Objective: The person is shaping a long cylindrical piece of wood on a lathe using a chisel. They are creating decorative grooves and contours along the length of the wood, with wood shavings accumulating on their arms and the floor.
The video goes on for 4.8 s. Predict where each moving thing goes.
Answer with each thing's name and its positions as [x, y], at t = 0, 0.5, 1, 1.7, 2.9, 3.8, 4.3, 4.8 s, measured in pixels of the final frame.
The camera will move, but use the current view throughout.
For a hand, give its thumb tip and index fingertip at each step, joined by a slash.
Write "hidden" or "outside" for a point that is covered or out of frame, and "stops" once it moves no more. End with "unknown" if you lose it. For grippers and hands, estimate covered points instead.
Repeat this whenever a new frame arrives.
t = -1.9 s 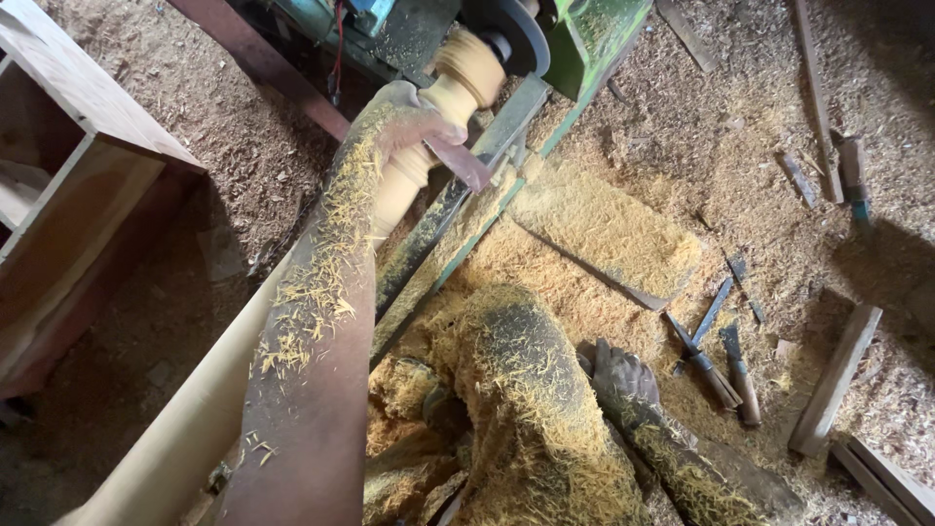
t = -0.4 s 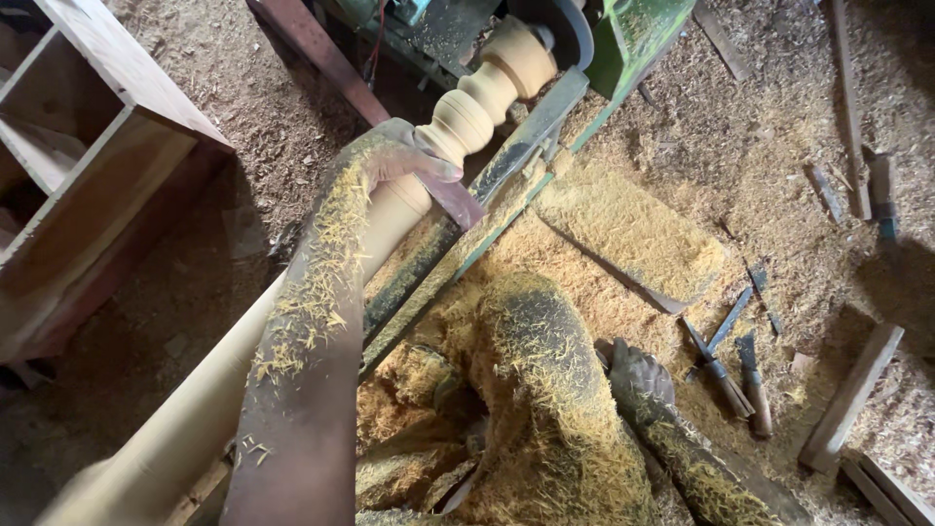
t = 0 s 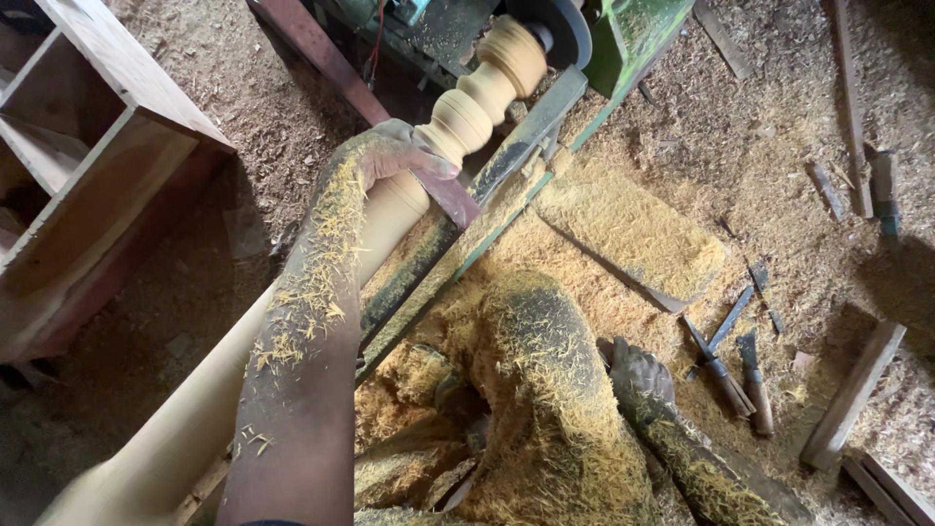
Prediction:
reddish-brown sandpaper strip: [443, 191] [432, 203] [420, 215] [443, 200] [435, 205] [448, 197] [451, 192] [439, 187]
left hand: [446, 177]/[436, 168] [435, 190]/[429, 176] [421, 206]/[406, 182] [446, 189]/[434, 173] [437, 194]/[431, 182] [450, 183]/[444, 170] [456, 177]/[429, 149] [444, 177]/[402, 148]
right hand: [610, 349]/[614, 333] [668, 403]/[664, 393] [667, 403]/[667, 392] [674, 391]/[659, 389] [668, 411]/[675, 408] [668, 405]/[673, 408] stops

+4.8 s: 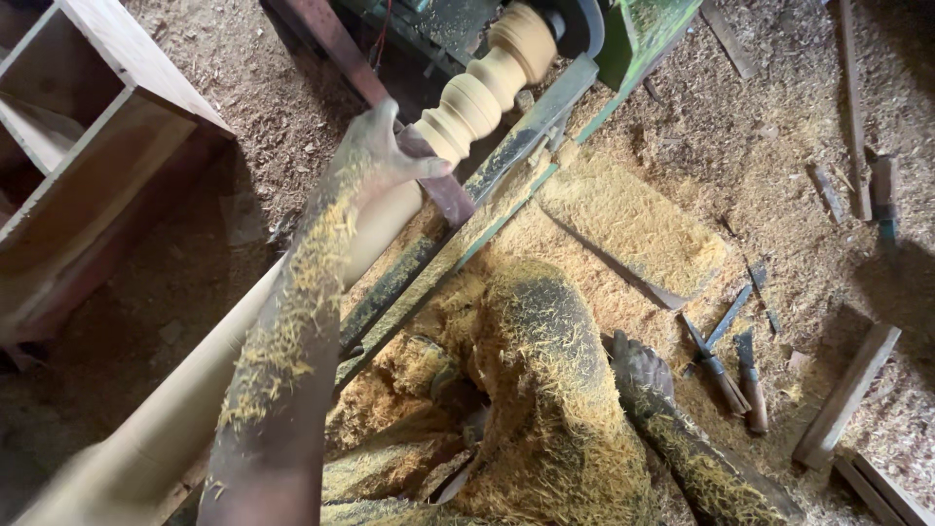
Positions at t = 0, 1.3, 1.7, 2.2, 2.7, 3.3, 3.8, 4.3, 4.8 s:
reddish-brown sandpaper strip: [438, 181] [436, 155] [437, 157] [432, 159] [422, 167] [397, 196] [449, 162] [439, 182] [462, 168]
left hand: [443, 172]/[400, 140] [455, 161]/[429, 150] [451, 156]/[431, 149] [444, 159]/[431, 150] [429, 186]/[422, 171] [406, 212]/[398, 191] [474, 180]/[456, 155] [468, 180]/[457, 162] [472, 176]/[462, 160]
right hand: [661, 402]/[665, 403] [662, 395]/[652, 393] [661, 411]/[658, 403] [667, 417]/[671, 403] [664, 415]/[670, 408] [664, 405]/[653, 411] [666, 399]/[654, 404] [673, 391]/[660, 396] [660, 345]/[647, 352]

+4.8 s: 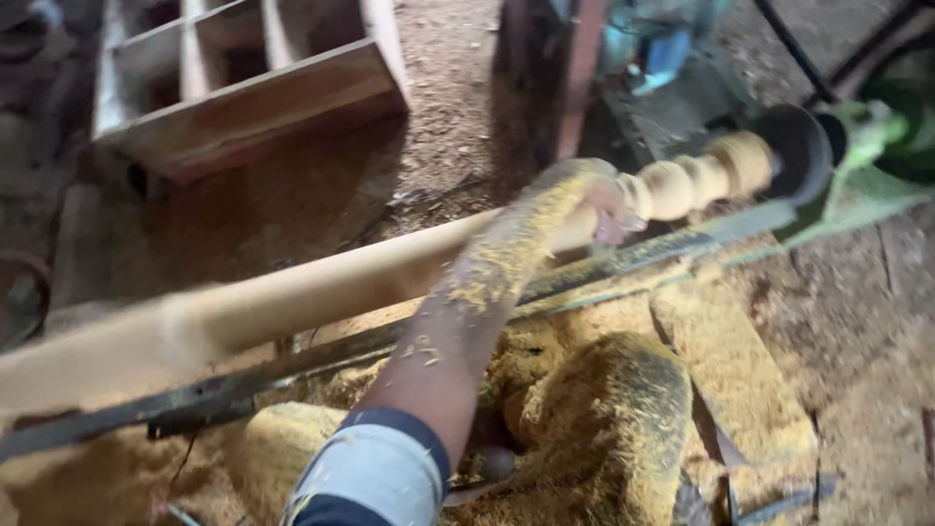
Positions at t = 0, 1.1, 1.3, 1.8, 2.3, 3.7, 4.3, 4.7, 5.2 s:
reddish-brown sandpaper strip: [609, 219] [617, 217] [592, 202] [592, 206] [596, 211] [548, 239] [533, 237] [522, 241] [518, 226]
left hand: [616, 229]/[612, 213] [621, 218]/[616, 212] [609, 213]/[603, 209] [600, 225]/[589, 221] [594, 232]/[585, 215] [556, 243]/[539, 202] [527, 256]/[527, 229] [525, 252]/[526, 245] [525, 237]/[516, 213]
right hand: [690, 468]/[677, 466] [701, 446]/[686, 441] [702, 451]/[688, 446] [714, 445]/[698, 436] [737, 361]/[733, 356] [566, 232]/[534, 197] [545, 240]/[525, 209] [530, 250]/[511, 226] [521, 255]/[512, 221]

